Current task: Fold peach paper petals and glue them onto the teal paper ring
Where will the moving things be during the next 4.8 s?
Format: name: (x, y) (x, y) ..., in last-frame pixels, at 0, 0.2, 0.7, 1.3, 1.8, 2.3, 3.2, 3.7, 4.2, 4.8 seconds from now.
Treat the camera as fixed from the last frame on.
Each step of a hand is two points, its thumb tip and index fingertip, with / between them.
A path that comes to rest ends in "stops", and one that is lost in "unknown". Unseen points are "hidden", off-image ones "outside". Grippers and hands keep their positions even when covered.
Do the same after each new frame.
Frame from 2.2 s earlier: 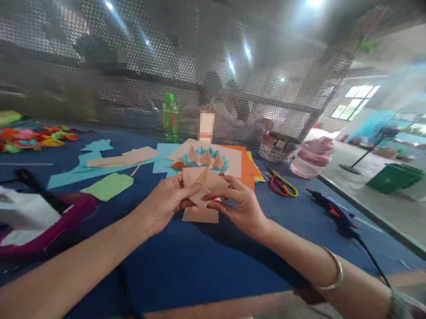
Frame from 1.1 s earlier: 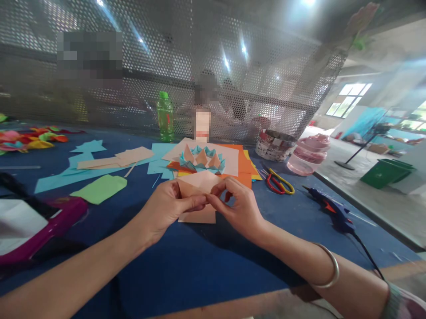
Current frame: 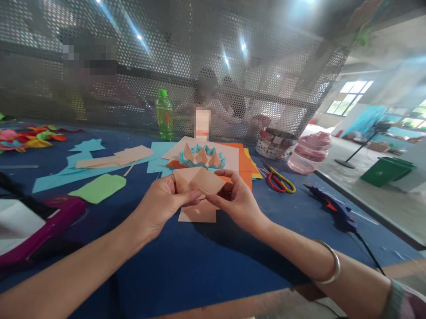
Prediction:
folded peach paper petal: (199, 182) (200, 183) (202, 184) (203, 183) (205, 185) (207, 183) (208, 182) (209, 179) (207, 178) (199, 174)
left hand: (208, 193)/(197, 191) (209, 195)/(198, 192) (209, 196)/(203, 186) (208, 197)/(199, 202) (209, 199)/(201, 199) (205, 196)/(199, 198) (211, 201)/(207, 200) (199, 183)/(193, 185) (208, 191)/(205, 189) (200, 182)/(196, 181)
right hand: (208, 197)/(215, 176) (207, 197)/(214, 176) (206, 197)/(213, 181) (207, 196)/(214, 178) (206, 201)/(213, 181) (208, 197)/(213, 181) (205, 201)/(212, 184) (208, 195)/(213, 179) (205, 198)/(213, 182) (218, 193)/(207, 184)

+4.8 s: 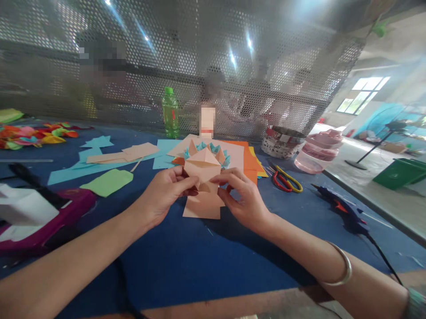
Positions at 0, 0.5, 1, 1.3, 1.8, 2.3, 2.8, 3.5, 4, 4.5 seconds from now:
folded peach paper petal: (204, 169) (208, 171) (209, 174) (211, 174) (211, 174) (210, 175) (211, 176) (210, 176) (213, 180) (212, 179)
left hand: (204, 178)/(201, 176) (211, 191)/(209, 185) (215, 191)/(212, 189) (215, 191)/(213, 188) (216, 192)/(215, 188) (216, 191)/(213, 188) (220, 195)/(215, 191) (222, 200)/(215, 193) (219, 201)/(214, 189) (219, 200)/(210, 182)
right hand: (222, 189)/(211, 180) (213, 190)/(213, 190) (213, 187)/(218, 191) (214, 188)/(220, 192) (214, 188)/(220, 194) (214, 188)/(219, 194) (215, 189)/(221, 194) (214, 191)/(222, 191) (217, 190)/(230, 177) (210, 197)/(221, 173)

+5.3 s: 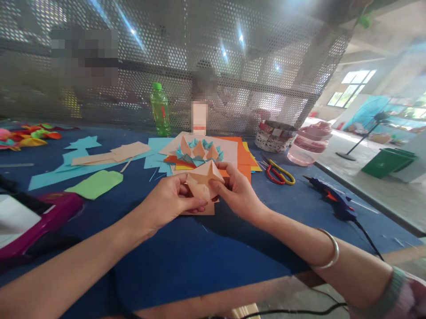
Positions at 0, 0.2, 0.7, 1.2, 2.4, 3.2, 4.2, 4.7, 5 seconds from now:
folded peach paper petal: (204, 181) (203, 179) (205, 181) (205, 186) (193, 201) (193, 206) (196, 205) (201, 200) (202, 198)
left hand: (212, 201)/(205, 186) (210, 200)/(203, 187) (210, 204)/(205, 188) (206, 190)/(198, 197) (191, 190)/(194, 192) (184, 211)/(190, 217) (190, 216)/(187, 216) (192, 209)/(185, 213) (194, 201)/(190, 206)
right hand: (208, 182)/(211, 169) (204, 188)/(211, 168) (202, 191)/(210, 169) (217, 171)/(214, 168) (197, 215)/(194, 211) (199, 214)/(194, 220) (202, 215)/(193, 213) (210, 190)/(203, 188) (211, 194)/(202, 196)

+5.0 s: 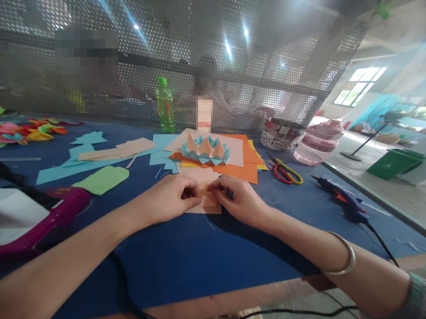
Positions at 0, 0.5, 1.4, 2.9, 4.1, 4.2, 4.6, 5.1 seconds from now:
folded peach paper petal: (208, 195) (201, 188) (201, 192) (211, 188) (206, 194) stops
left hand: (200, 199)/(197, 203) (191, 176)/(189, 175) (198, 183)/(195, 182) (208, 198)/(214, 200) (201, 196)/(193, 206) (201, 196)/(191, 206) stops
right hand: (218, 191)/(209, 193) (223, 200)/(211, 203) (216, 196)/(210, 198) (215, 190)/(212, 178) (214, 200)/(210, 201) (215, 200)/(214, 204) (216, 199)/(220, 203) (217, 199)/(220, 202)

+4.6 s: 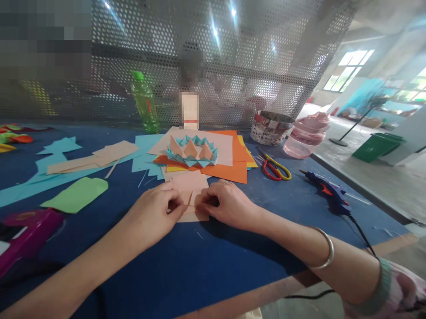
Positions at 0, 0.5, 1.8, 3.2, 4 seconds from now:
left hand: (186, 203)/(178, 214) (186, 202)/(178, 213) (184, 203)/(178, 212) (195, 204)/(186, 213) (172, 211)/(164, 205)

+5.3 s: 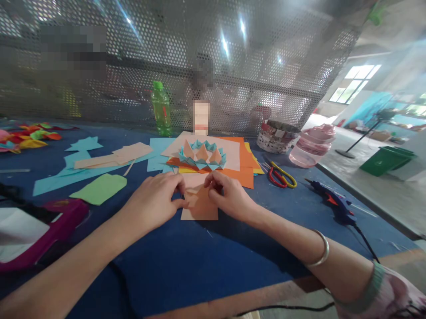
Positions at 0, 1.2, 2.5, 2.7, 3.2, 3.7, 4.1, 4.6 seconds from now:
folded peach paper petal: (196, 192) (199, 205) (198, 204) (199, 204) (200, 205) (201, 204) (201, 203) (203, 200)
left hand: (185, 199)/(181, 196) (194, 208)/(195, 206) (187, 217)/(191, 220) (186, 216)/(191, 220) (196, 214)/(191, 215) (191, 217)/(190, 216) (196, 213)/(190, 214) (195, 213)/(190, 215)
right hand: (213, 192)/(205, 188) (205, 213)/(209, 217) (198, 210)/(206, 209) (198, 209)/(206, 209) (197, 208)/(207, 209) (195, 208)/(206, 206) (197, 209)/(207, 201) (201, 202)/(210, 191)

